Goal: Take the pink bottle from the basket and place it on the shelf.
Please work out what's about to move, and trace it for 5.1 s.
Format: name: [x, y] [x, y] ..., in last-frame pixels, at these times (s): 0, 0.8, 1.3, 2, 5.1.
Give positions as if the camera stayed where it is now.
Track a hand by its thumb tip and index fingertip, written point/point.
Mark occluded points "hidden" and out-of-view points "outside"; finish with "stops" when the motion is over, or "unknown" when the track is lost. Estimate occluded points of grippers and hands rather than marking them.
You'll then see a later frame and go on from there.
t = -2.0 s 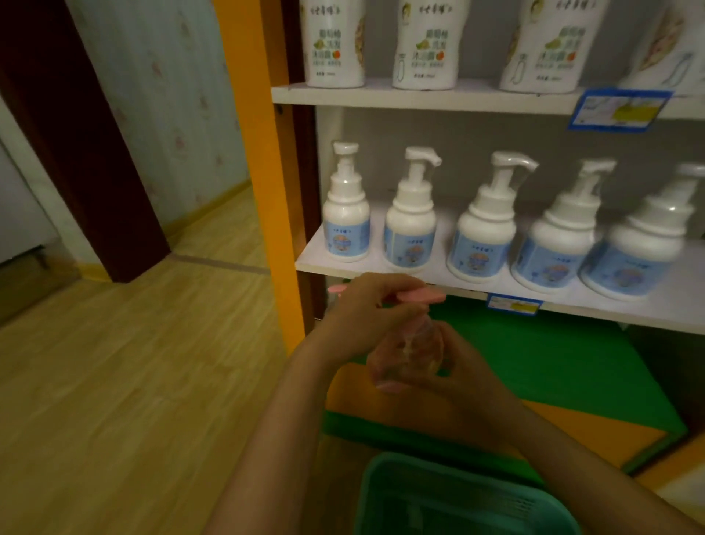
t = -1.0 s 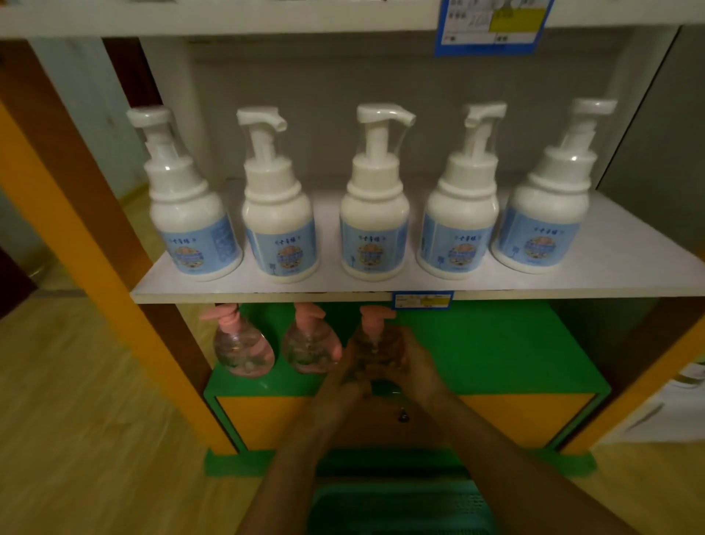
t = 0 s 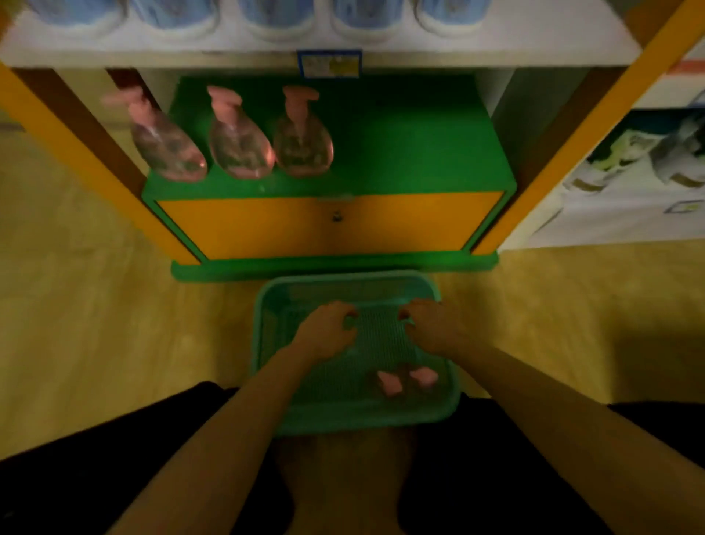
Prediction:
pink pump bottle: [422, 384] [418, 370] [405, 265] [384, 139] [365, 71]
pink pump bottle: [389, 390] [391, 381] [344, 292] [285, 152] [494, 12]
left hand: [356, 329]/[355, 309] [393, 377]/[389, 372] [358, 257]/[341, 267] [292, 110]/[284, 119] [319, 89]/[288, 54]
right hand: [405, 326]/[400, 316] [412, 360]/[411, 360] [416, 241]/[413, 230] [390, 123]/[389, 108] [380, 49]/outside

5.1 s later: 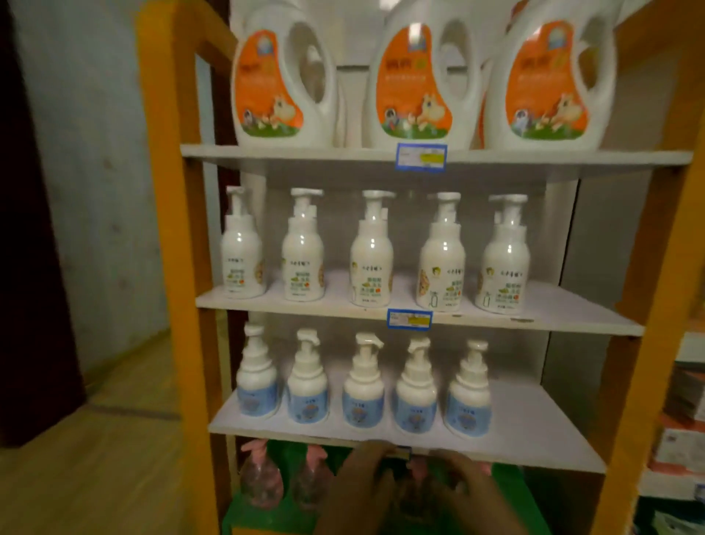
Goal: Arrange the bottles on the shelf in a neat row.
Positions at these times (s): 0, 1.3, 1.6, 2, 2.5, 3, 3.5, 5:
white pump bottle with green lettering: [371, 257] [366, 259] [356, 257] stops
white pump bottle with green lettering: [442, 260] [442, 260] [442, 260] [442, 260] [442, 260] [411, 260] [415, 260] [427, 261]
white pump bottle with green lettering: [503, 264] [503, 264] [503, 264] [503, 264] [503, 265] [469, 263] [472, 262] [481, 264]
left hand: [383, 469]/[365, 440] [322, 279]/[292, 259] [316, 279]/[289, 259] [329, 276]/[293, 241] [474, 282]/[434, 244] [430, 281]/[400, 246] [431, 280]/[405, 246] [440, 284]/[415, 246]
right hand: [425, 478]/[419, 449] [352, 283]/[380, 263] [342, 281]/[370, 264] [371, 291]/[391, 264] [489, 278]/[530, 251] [455, 283]/[486, 263] [461, 284]/[483, 264] [466, 294]/[487, 277]

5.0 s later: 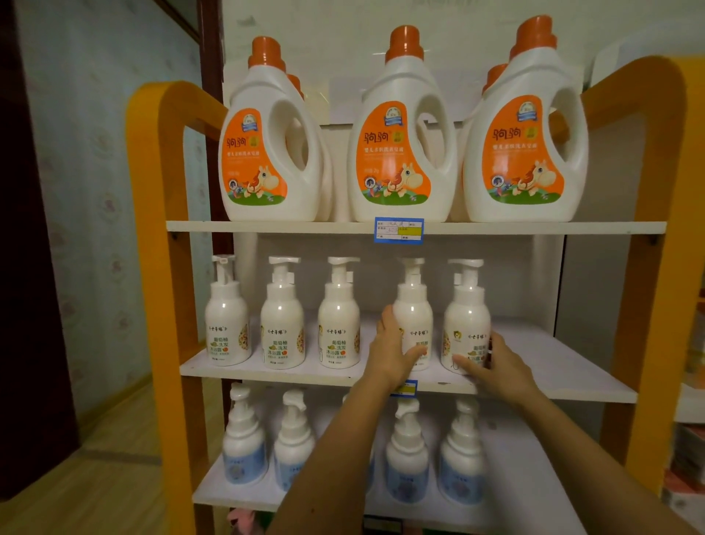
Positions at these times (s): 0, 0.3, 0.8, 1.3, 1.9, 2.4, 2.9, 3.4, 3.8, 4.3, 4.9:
left hand: [425, 348]/[399, 306] [424, 349]/[398, 306] [346, 369]/[348, 349] [268, 464]/[267, 456] [297, 471]/[281, 453] [350, 478]/[341, 453] [343, 477]/[328, 447] [403, 477]/[390, 449] [406, 481]/[397, 462] [467, 477]/[445, 449] [456, 475]/[444, 442]
right hand: [452, 358]/[474, 337] [453, 360]/[474, 339] [429, 382]/[432, 354] [315, 456]/[315, 436] [305, 470]/[315, 439] [355, 478]/[367, 458] [377, 491]/[373, 475] [409, 480]/[415, 467] [436, 491]/[433, 485] [462, 477]/[477, 459] [464, 481]/[472, 462]

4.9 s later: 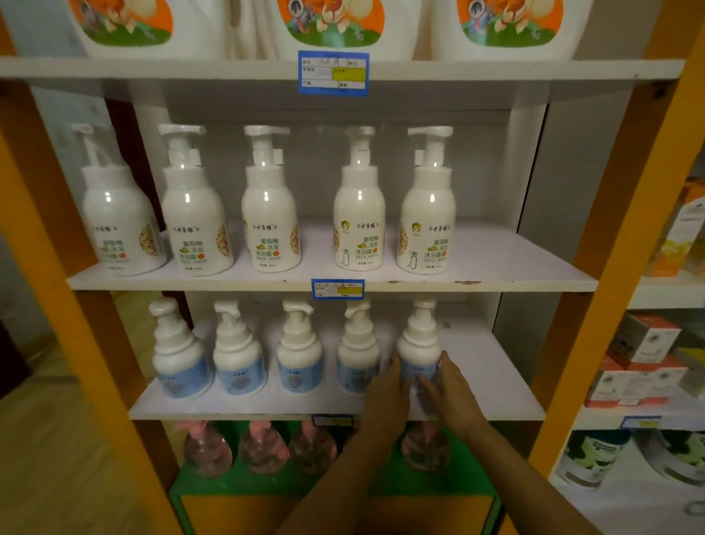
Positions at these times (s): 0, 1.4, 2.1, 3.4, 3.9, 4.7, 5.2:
left hand: [407, 371]/[397, 342] [215, 473]/[180, 450] [229, 448]/[191, 432] [294, 463]/[299, 426] [310, 464]/[315, 437] [355, 476]/[353, 428] [400, 476]/[406, 440]
right hand: [415, 376]/[425, 358] [264, 461]/[273, 437] [258, 446]/[267, 415] [323, 450]/[325, 427] [349, 463]/[340, 446] [375, 455]/[380, 428] [442, 460]/[450, 445]

